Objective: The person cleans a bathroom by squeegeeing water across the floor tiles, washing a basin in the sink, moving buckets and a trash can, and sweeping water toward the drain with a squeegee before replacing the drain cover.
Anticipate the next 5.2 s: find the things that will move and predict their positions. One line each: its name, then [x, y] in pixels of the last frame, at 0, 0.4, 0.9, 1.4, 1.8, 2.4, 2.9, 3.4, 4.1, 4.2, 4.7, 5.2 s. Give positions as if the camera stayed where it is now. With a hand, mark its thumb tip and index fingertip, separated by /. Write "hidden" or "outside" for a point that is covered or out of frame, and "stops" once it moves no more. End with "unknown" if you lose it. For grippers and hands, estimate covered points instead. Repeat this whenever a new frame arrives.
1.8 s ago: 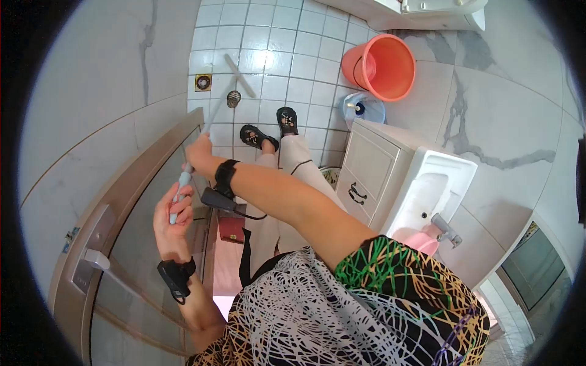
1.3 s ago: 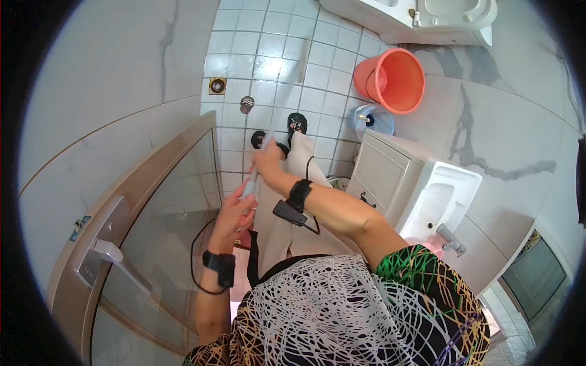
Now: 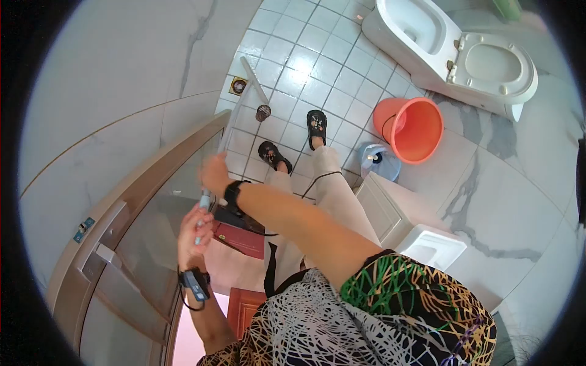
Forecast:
long-handled grey floor squeegee: [230, 127] [272, 96] [249, 146] [264, 114] [276, 112] [246, 138] [207, 202] [203, 200] [244, 133] [245, 131] [237, 137] [243, 126]
frosted glass door with metal frame: [142, 242] [142, 242] [142, 242] [142, 242] [164, 289] [213, 306] [219, 316] [224, 311] [229, 309] [222, 306] [187, 264] [180, 255]
left hand: [203, 210]/[204, 208] [261, 172]/[266, 177] [258, 222]/[268, 221] [151, 261]/[135, 271] [166, 255]/[159, 264] [251, 286]/[236, 300] [277, 313]/[276, 311] [293, 328]/[292, 323] [270, 299]/[263, 302] [263, 294]/[254, 298] [214, 272]/[197, 286] [192, 260]/[177, 278]
right hand: [206, 169]/[227, 157] [260, 138]/[266, 130] [259, 180]/[264, 173] [292, 126]/[296, 129] [330, 120]/[338, 121] [310, 105]/[309, 98] [223, 187]/[225, 185] [214, 188]/[217, 187] [281, 113]/[275, 106] [282, 114]/[276, 106] [264, 115]/[264, 115] [267, 102]/[268, 100]

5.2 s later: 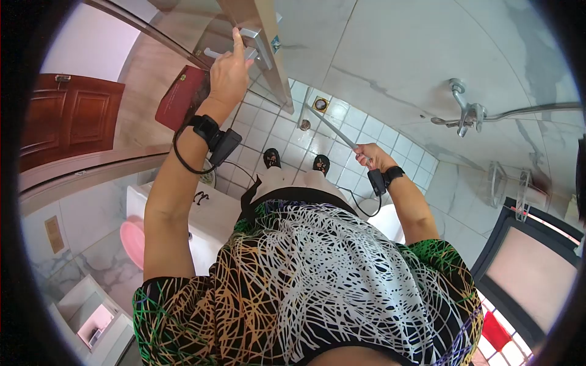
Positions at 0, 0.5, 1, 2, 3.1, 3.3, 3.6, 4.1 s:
long-handled grey floor squeegee: [332, 127] [334, 131] [334, 152] [229, 129] [318, 143] [303, 154] [319, 144] [343, 126]
frosted glass door with metal frame: [238, 41] [245, 42] [234, 47] [257, 73] stops
left hand: [249, 61]/[235, 31] [255, 59]/[241, 29] [284, 81]/[275, 49] [231, 186]/[226, 173] [246, 193]/[242, 183] stops
right hand: [354, 149]/[356, 150] [356, 152]/[358, 153] [367, 177]/[365, 174] [257, 137]/[261, 141] [357, 163]/[356, 160] [342, 164]/[341, 163] [360, 153]/[360, 153] [379, 134]/[379, 133]

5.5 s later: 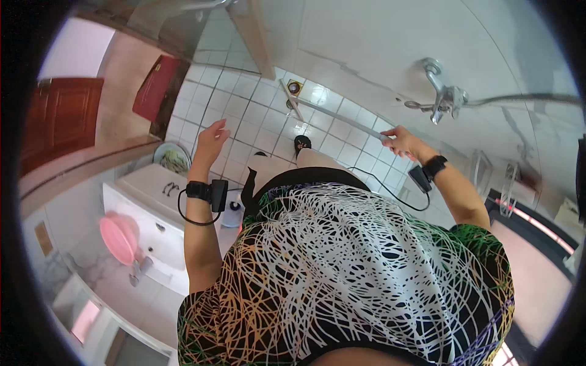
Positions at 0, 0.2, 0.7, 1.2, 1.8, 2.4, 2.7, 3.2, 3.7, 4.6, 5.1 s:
long-handled grey floor squeegee: [341, 118] [359, 137] [365, 166] [329, 170] [296, 164] [294, 165] [295, 163] [292, 164] [291, 163] [316, 158] [321, 151]
round slotted metal drain cover: [291, 103] [291, 103] [291, 103] [291, 103] [291, 103] [275, 104] [277, 103] [271, 104] [297, 86] [304, 86] [304, 86]
left hand: [229, 133]/[226, 121] [249, 113]/[248, 111] [294, 97]/[282, 101] [286, 110]/[286, 99] [278, 105]/[287, 99] [276, 104]/[284, 98] [280, 103]/[283, 102] [281, 104]/[283, 105] [307, 90]/[305, 88] [309, 136]/[304, 133] [293, 156]/[284, 164]
right hand: [384, 144]/[381, 137] [397, 176]/[396, 167] [353, 200]/[356, 198] [288, 208]/[290, 209] [244, 202]/[245, 202] [239, 191]/[239, 191] [239, 191]/[238, 191] [238, 191]/[237, 192] [239, 189]/[239, 190] [290, 176]/[295, 176] [298, 149]/[307, 154]

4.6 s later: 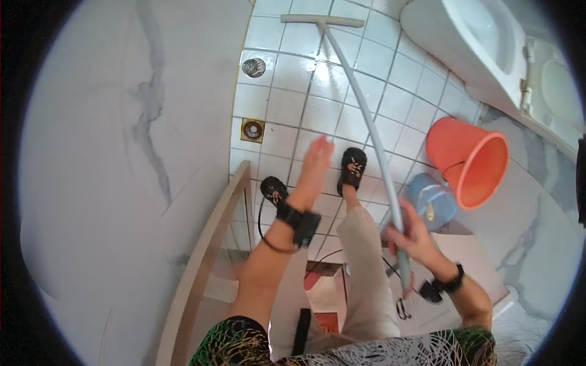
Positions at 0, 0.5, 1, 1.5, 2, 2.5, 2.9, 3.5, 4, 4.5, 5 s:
long-handled grey floor squeegee: [374, 135] [358, 183] [265, 252] [250, 287] [344, 291] [251, 312] [220, 319] [259, 266] [261, 275] [241, 272] [242, 243]
left hand: [326, 145]/[322, 137] [346, 296]/[359, 289] [265, 344]/[278, 339] [259, 357]/[270, 351] [279, 360]/[288, 341] outside/[199, 365] outside outside [247, 351]/[259, 351] [245, 350]/[258, 347] [235, 328]/[251, 325]
right hand: [392, 229]/[397, 203] [346, 217]/[360, 183] [262, 265]/[269, 245] [253, 292]/[258, 276] [337, 250]/[339, 248] [233, 278]/[240, 269] [200, 272]/[203, 265] [239, 277]/[252, 264] [255, 278]/[268, 262] [247, 275]/[257, 256] [245, 239]/[262, 216]

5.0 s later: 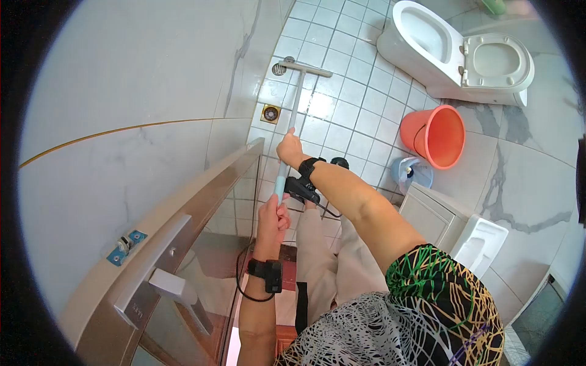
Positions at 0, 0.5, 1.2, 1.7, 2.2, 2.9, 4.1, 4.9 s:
long-handled grey floor squeegee: [292, 124] [288, 137] [284, 155] [281, 168] [283, 185] [337, 161] [345, 138] [375, 119]
frosted glass door with metal frame: [197, 265] [197, 265] [197, 265] [197, 265] [197, 265] [197, 265] [197, 265] [172, 291]
left hand: [275, 195]/[288, 197] [273, 214]/[286, 216] [281, 245]/[292, 246] [280, 258]/[292, 259] [281, 269]/[293, 271] [290, 198]/[285, 193] [300, 208]/[304, 197] [195, 229]/[167, 236]
right hand: [283, 146]/[296, 131] [280, 165]/[293, 146] [281, 197]/[284, 175] [280, 205]/[287, 181] [277, 214]/[283, 201] [318, 170]/[322, 172] [349, 136]/[353, 139] [406, 139]/[408, 145]

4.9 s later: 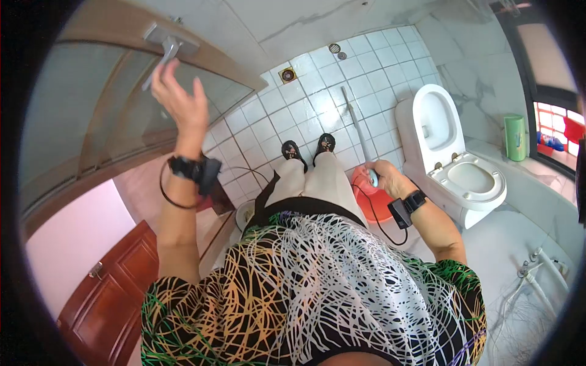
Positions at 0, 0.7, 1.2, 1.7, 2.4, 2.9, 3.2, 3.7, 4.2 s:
long-handled grey floor squeegee: [359, 133] [341, 119] [277, 120] [223, 144] [278, 106] [315, 100] [322, 102] [322, 94] [317, 95]
frosted glass door with metal frame: [133, 110] [145, 118] [169, 216] [164, 249] [174, 239] [178, 226] [179, 210] [174, 163] [165, 154]
left hand: [203, 80]/[186, 64] [207, 89]/[187, 76] [229, 229]/[208, 230] [234, 269]/[227, 265] [235, 260]/[226, 256] [232, 230]/[221, 227] [226, 210]/[209, 212] [214, 177]/[191, 179] [196, 147]/[172, 149]
right hand: [366, 162]/[364, 166] [375, 147]/[380, 148] [302, 128]/[306, 129] [228, 142]/[231, 142] [307, 99]/[308, 102] [353, 95]/[357, 97] [359, 101]/[360, 104] [355, 115]/[354, 111] [354, 118]/[351, 112]

